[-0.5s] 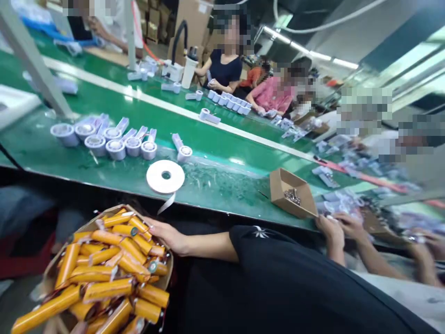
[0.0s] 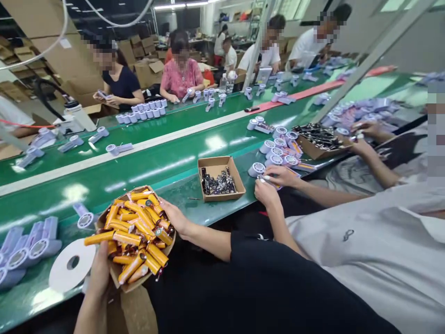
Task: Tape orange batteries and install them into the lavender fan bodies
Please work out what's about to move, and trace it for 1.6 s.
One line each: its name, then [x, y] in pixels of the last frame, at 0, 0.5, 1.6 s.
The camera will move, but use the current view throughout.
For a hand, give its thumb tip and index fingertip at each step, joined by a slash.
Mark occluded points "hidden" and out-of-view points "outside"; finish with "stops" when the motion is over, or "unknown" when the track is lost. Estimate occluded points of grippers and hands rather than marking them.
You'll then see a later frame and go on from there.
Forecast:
cardboard tray of orange batteries: [135, 237] [157, 211] hidden
left hand: [109, 237]/[120, 232] [115, 225]/[132, 231] outside
right hand: [157, 203]/[147, 203] [187, 200]/[179, 194] unknown

